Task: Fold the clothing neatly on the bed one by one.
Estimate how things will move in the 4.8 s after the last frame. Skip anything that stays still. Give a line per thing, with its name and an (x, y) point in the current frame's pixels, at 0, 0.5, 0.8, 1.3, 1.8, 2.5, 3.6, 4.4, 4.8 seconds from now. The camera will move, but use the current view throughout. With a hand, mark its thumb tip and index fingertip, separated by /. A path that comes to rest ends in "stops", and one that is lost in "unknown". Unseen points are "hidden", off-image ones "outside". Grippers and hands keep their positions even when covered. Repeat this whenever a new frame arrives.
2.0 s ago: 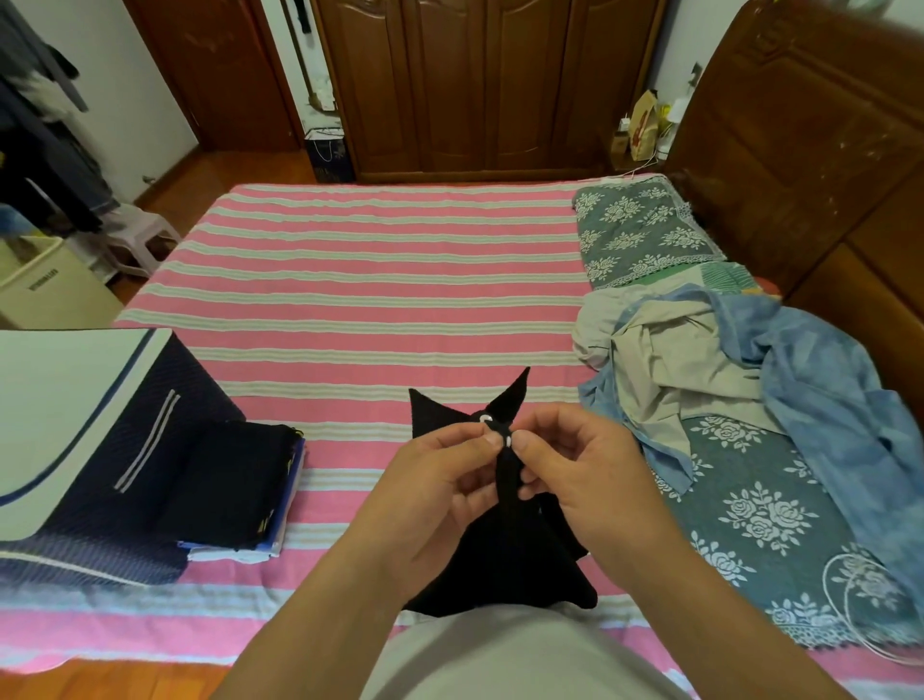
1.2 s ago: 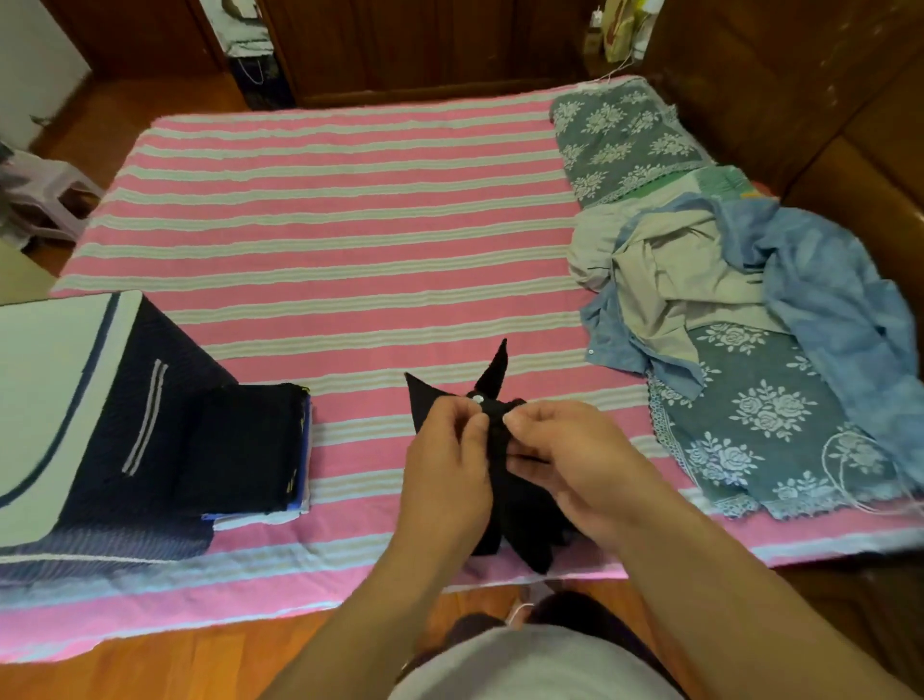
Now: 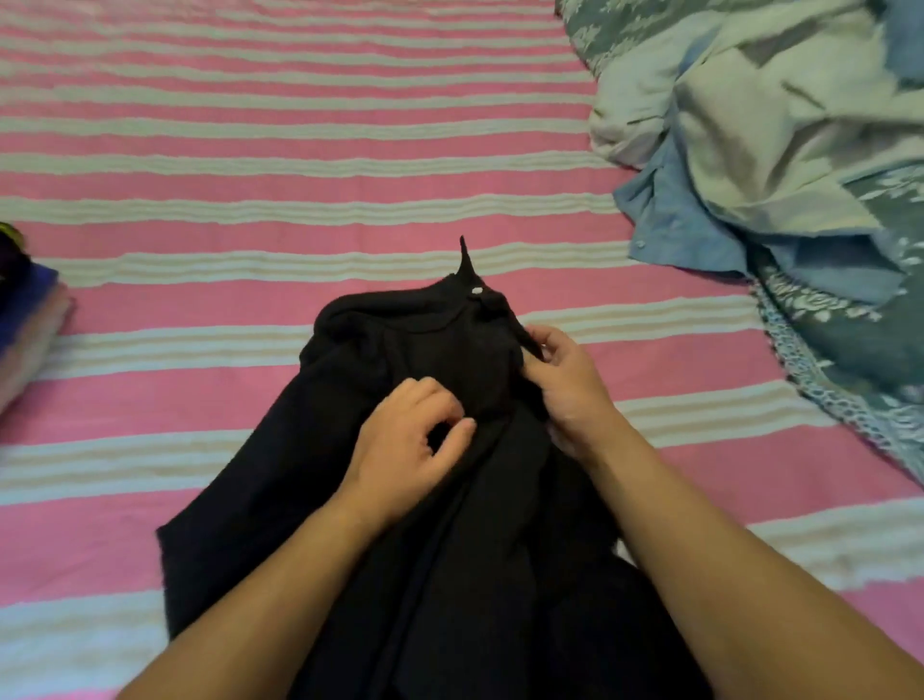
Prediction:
black short-sleeved button-up shirt: (462, 548) (466, 617) (523, 636) (494, 647) (493, 649) outside outside outside outside
left hand: (479, 422)/(455, 430) (271, 487)/(260, 498) (543, 545)/(481, 459) (357, 507)/(376, 516) (482, 554)/(426, 553) (525, 575)/(530, 553) (514, 595)/(510, 566) (530, 596)/(513, 583) (504, 572)/(476, 570)
right hand: (501, 355)/(509, 341) (671, 379)/(654, 358) (606, 439)/(612, 481) (677, 357)/(631, 376) (649, 412)/(618, 408) (544, 549)/(531, 547) (573, 588)/(516, 588) (535, 566)/(530, 541) (570, 601)/(524, 595)

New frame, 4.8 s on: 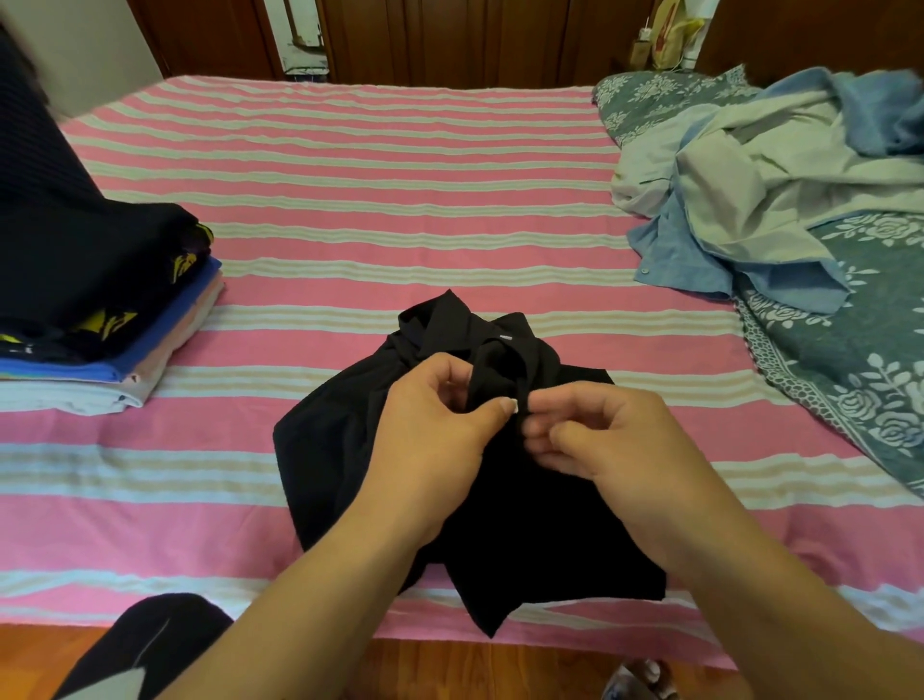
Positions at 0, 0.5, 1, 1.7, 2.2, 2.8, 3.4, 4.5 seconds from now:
black short-sleeved button-up shirt: (498, 491) (498, 494) (498, 497) (482, 460) (488, 385) (497, 324) (535, 360) (537, 420)
left hand: (511, 400)/(495, 395) (515, 417)/(500, 410) (523, 393)/(496, 409) (452, 436)/(433, 472) (341, 300)/(358, 309) (454, 431)/(410, 412) (301, 329)/(294, 346) (444, 431)/(456, 452)
right hand: (550, 427)/(521, 404) (526, 422)/(521, 424) (534, 414)/(541, 429) (582, 299)/(574, 304) (580, 194)/(583, 211) (527, 476)/(541, 388) outside (767, 306)/(771, 360)

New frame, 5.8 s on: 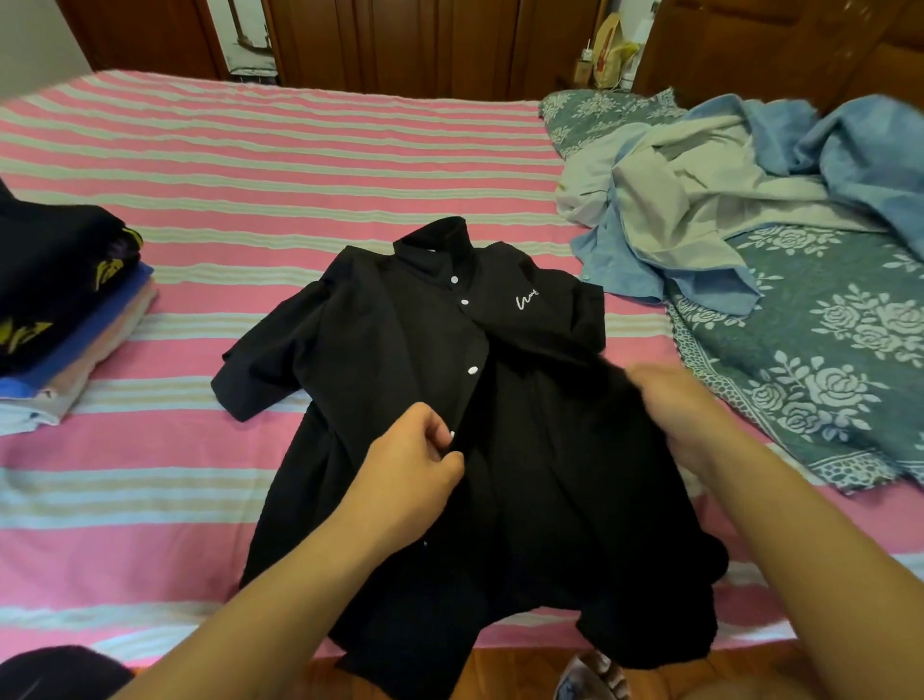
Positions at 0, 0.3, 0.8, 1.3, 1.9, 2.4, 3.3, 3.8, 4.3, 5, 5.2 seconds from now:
black short-sleeved button-up shirt: (474, 426) (475, 426) (489, 449) (498, 449) (473, 434) (472, 437) (467, 441) (465, 436) (463, 440) (467, 425) (464, 426)
left hand: (456, 449)/(449, 442) (537, 506)/(524, 479) (503, 391)/(492, 385) (519, 389)/(496, 386) (483, 375)/(485, 371) (486, 373)/(488, 368) (484, 373)/(487, 363) (481, 356)/(482, 353) (478, 361)/(472, 353) (486, 488)/(482, 467) (516, 511)/(499, 450)
right hand: (614, 375)/(602, 393) (608, 346)/(621, 346) (542, 361)/(534, 355) (544, 363)/(537, 365) (530, 368)/(525, 358) (487, 368)/(487, 367) (495, 379)/(490, 379) (488, 365)/(483, 361) (492, 364)/(489, 367) (487, 465)/(516, 445) (555, 461)/(549, 439)

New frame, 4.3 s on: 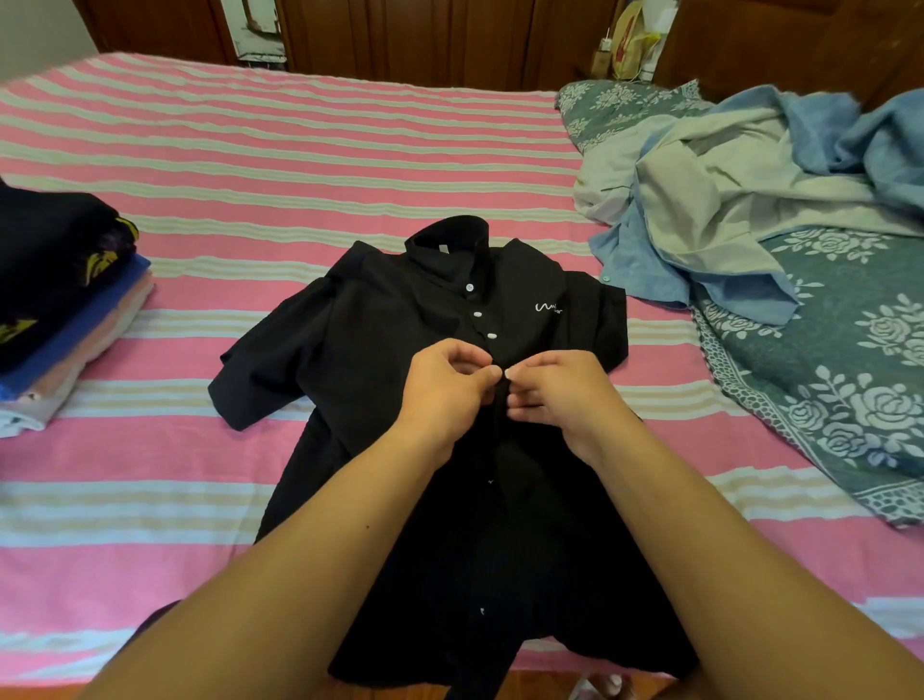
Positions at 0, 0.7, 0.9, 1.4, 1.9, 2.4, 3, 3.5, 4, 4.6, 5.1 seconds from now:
black short-sleeved button-up shirt: (476, 455) (482, 441) (479, 442) (486, 449) (488, 442) (476, 443) (475, 435) (473, 437) (476, 432) (472, 418) (467, 408)
left hand: (495, 371)/(489, 362) (502, 512)/(497, 486) (536, 540)/(516, 469) (567, 510)/(574, 511) (571, 501)/(549, 498) (579, 495)/(545, 481) (538, 480)/(540, 475) (540, 475)/(541, 477) (537, 478)/(542, 479) (528, 443)/(535, 451) (525, 439)/(531, 446)
right hand: (510, 375)/(507, 378) (504, 486)/(535, 465) (577, 483)/(570, 458) (596, 432)/(608, 430) (626, 411)/(628, 435) (598, 442)/(593, 452) (542, 456)/(543, 465) (568, 471)/(543, 468) (553, 475)/(547, 479) (536, 449)/(543, 454) (534, 445)/(538, 445)

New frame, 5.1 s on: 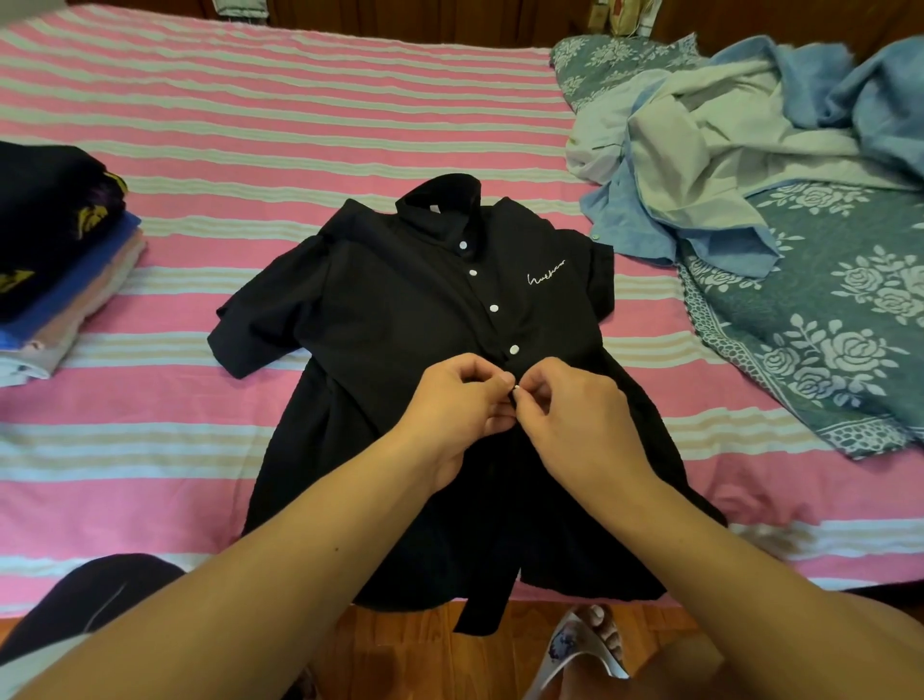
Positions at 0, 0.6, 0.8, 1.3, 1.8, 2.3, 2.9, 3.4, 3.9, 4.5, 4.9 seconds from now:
black short-sleeved button-up shirt: (455, 351) (465, 373) (467, 386) (464, 402) (473, 408) (479, 408) (486, 413) (472, 422) (473, 435) (468, 431) (467, 429)
left hand: (510, 379)/(515, 386) (513, 407)/(522, 396) (487, 456)/(470, 434) (350, 449)/(332, 460) (544, 584)/(559, 517) (566, 536)/(525, 488) (540, 526)/(527, 520) (506, 515)/(513, 515) (538, 540)/(545, 538) (515, 544)/(519, 553) (533, 549)/(533, 558)
right hand: (518, 384)/(522, 384) (546, 408)/(541, 421) (543, 429)/(581, 452) (650, 450)/(663, 467) (588, 495)/(611, 500) (653, 507)/(639, 476) (680, 519)/(672, 515) (624, 509)/(644, 529) (565, 528)/(555, 535) (567, 545)/(558, 542) (541, 542)/(542, 555)

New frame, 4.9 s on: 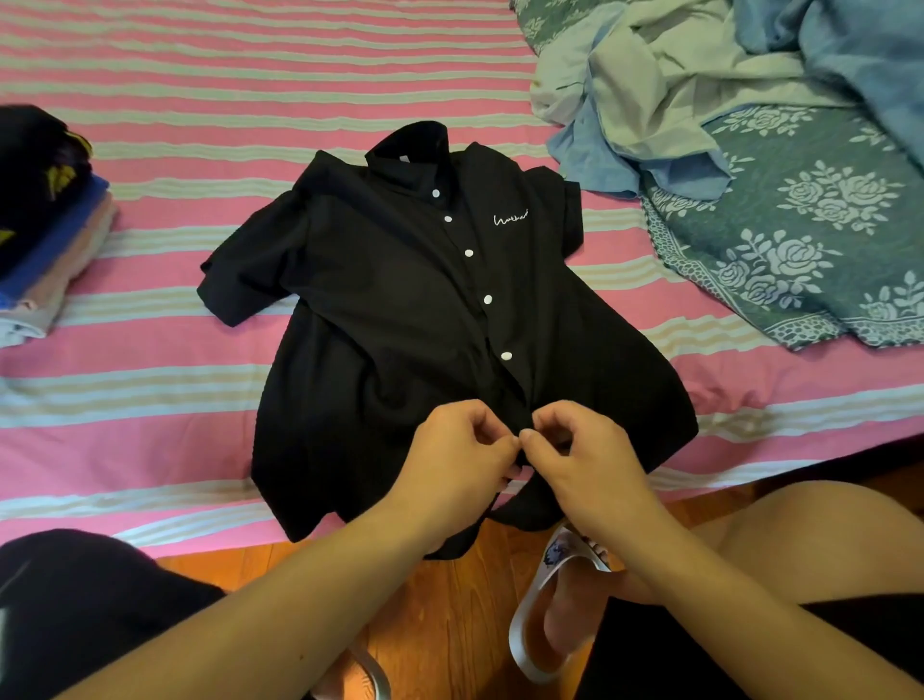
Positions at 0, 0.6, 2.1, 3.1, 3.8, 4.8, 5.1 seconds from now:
black short-sleeved button-up shirt: (450, 339) (451, 339) (454, 338) (449, 335) (433, 285) (381, 240) (394, 228)
left hand: (515, 435)/(516, 442) (511, 429)/(516, 436) (517, 423)/(536, 434) (375, 317)/(387, 317) (302, 206)/(296, 219) (352, 130)/(359, 143) (352, 135)/(343, 144)
right hand: (522, 431)/(524, 439) (541, 446)/(522, 429) (533, 432)/(533, 424) (601, 337)/(590, 347) (445, 172)/(450, 172) (422, 128)/(394, 109) (440, 138)/(420, 137)

